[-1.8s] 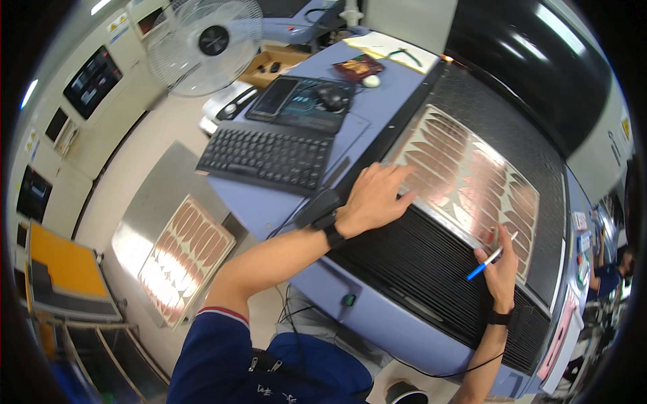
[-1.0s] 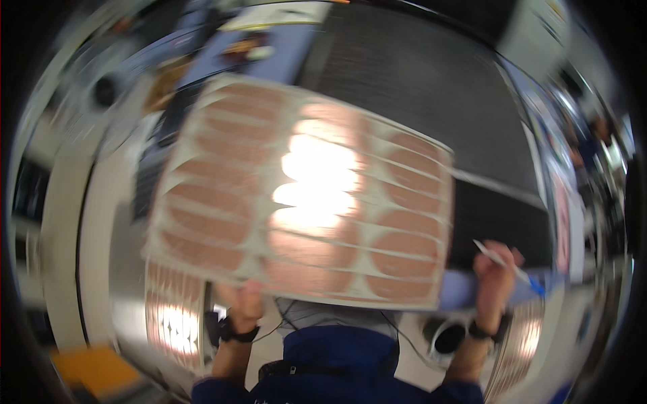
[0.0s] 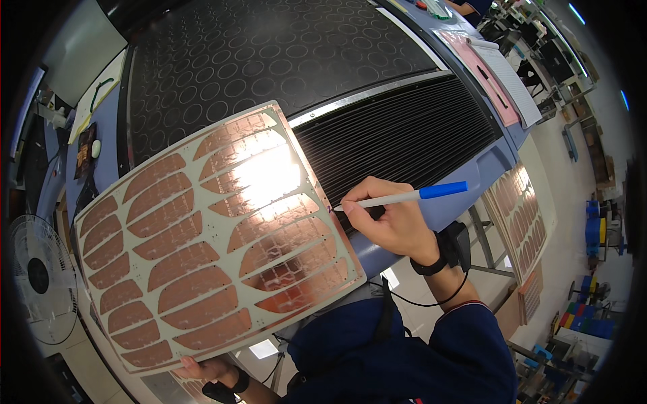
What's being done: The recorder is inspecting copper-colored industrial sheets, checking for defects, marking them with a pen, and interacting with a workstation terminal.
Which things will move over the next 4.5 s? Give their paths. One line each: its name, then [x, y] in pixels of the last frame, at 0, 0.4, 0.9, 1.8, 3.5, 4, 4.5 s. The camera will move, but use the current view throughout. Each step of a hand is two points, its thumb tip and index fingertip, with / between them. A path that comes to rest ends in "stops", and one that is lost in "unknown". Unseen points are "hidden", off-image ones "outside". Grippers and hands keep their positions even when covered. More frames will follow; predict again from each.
copper patterned sheet: [185, 237] [185, 235] [174, 284] [213, 378] hidden hidden [200, 397]
copper patterned sheet: [520, 219] [520, 219] [520, 219] hidden [510, 220] [599, 201] [531, 45]
white pen with blue cap: [402, 197] [403, 188] [439, 171] [424, 166] [503, 265] [564, 292] [558, 237]
left hand: [183, 357]/[158, 346] [185, 351]/[154, 337] outside/[165, 402] [245, 384]/[255, 374] [173, 354]/[156, 334] [180, 346]/[170, 321] [187, 338]/[175, 318]
right hand: [347, 207]/[348, 206] [354, 203]/[353, 204] [402, 171]/[403, 173] [388, 164]/[392, 171] [505, 249]/[498, 241] [577, 251]/[576, 240] [558, 178]/[559, 155]

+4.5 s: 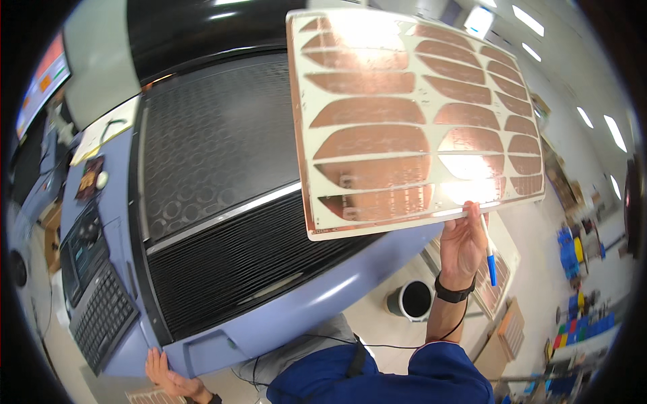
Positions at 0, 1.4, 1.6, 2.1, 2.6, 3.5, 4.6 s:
copper patterned sheet: [430, 121] [222, 166] [220, 167] [219, 167] [224, 163] [153, 121] hidden
white pen with blue cap: [488, 248] [264, 228] [267, 228] [264, 235] [268, 232] [300, 245] [263, 251]
left hand: [170, 373]/[159, 355] [158, 303]/[136, 285] [176, 261]/[153, 241] [167, 260]/[147, 243] [112, 347]/[98, 345] [252, 253]/[248, 253] unknown
right hand: [476, 206]/[474, 189] [247, 225]/[243, 202] [249, 223]/[242, 199] [247, 230]/[241, 201] [251, 229]/[246, 201] [265, 236]/[258, 228] [239, 242]/[230, 230]

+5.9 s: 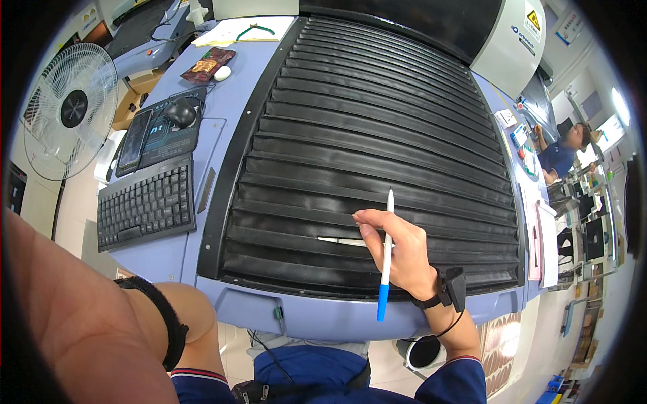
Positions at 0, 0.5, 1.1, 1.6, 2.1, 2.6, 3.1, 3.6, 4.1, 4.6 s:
copper patterned sheet: [362, 42] [362, 42] [362, 42] [362, 42] [362, 42] [362, 42] [362, 42] [362, 42] [365, 124] [413, 82]
white pen with blue cap: [387, 256] [389, 248] [399, 250] [393, 263] [377, 255] [372, 245] [377, 249] [447, 213] [458, 201] [475, 179]
right hand: [361, 229]/[361, 214] [367, 220]/[363, 209] [370, 239]/[366, 226] [367, 242]/[364, 227] [356, 233]/[355, 219] [354, 227]/[354, 210] [356, 228]/[355, 216] [429, 180]/[425, 172] [451, 166]/[447, 151] [469, 147]/[471, 141]

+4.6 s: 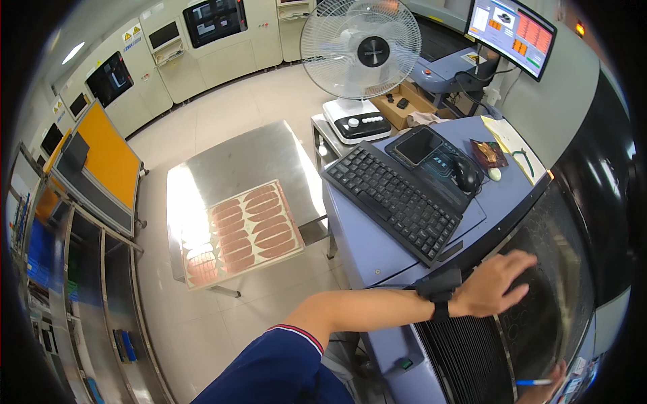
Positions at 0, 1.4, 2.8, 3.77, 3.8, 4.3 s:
copper patterned sheet: [566, 293] [534, 310] [584, 284] hidden hidden hidden
white pen with blue cap: [539, 382] [486, 373] [464, 363] stops
left hand: [518, 290]/[527, 257] [471, 289]/[472, 264] [468, 334]/[480, 334] [456, 331]/[465, 333] [457, 333]/[465, 336] [461, 337]/[471, 338]
right hand: [555, 360]/[558, 357] [486, 359]/[504, 349] [471, 347]/[478, 342] stops

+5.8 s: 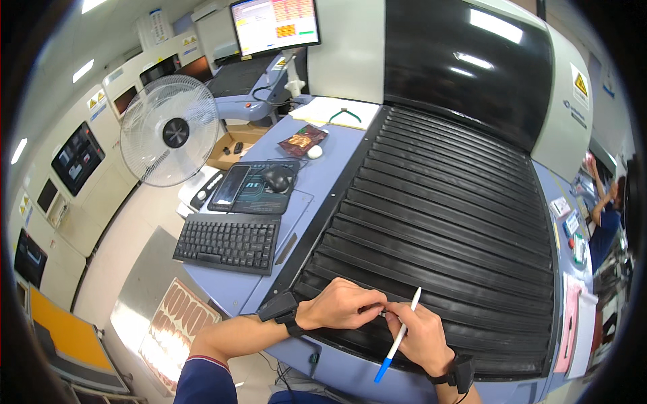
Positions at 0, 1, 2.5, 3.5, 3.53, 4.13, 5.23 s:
copper patterned sheet: [401, 213] [401, 213] [401, 213] [401, 213] [401, 213] [413, 226] [437, 236]
white pen with blue cap: [400, 335] [422, 332] [428, 327] [467, 302] [469, 299] [470, 279] [448, 293]
left hand: [380, 307]/[384, 301] [395, 303]/[385, 303] [388, 281]/[382, 280] [378, 264]/[365, 226] [378, 265]/[364, 227] [357, 224]/[351, 208] [345, 238]/[348, 221]
right hand: [388, 318]/[390, 307] [411, 307]/[408, 298] [415, 302]/[415, 295] [456, 277]/[457, 268] [457, 276]/[459, 267] [469, 268]/[476, 248] [440, 284]/[451, 273]

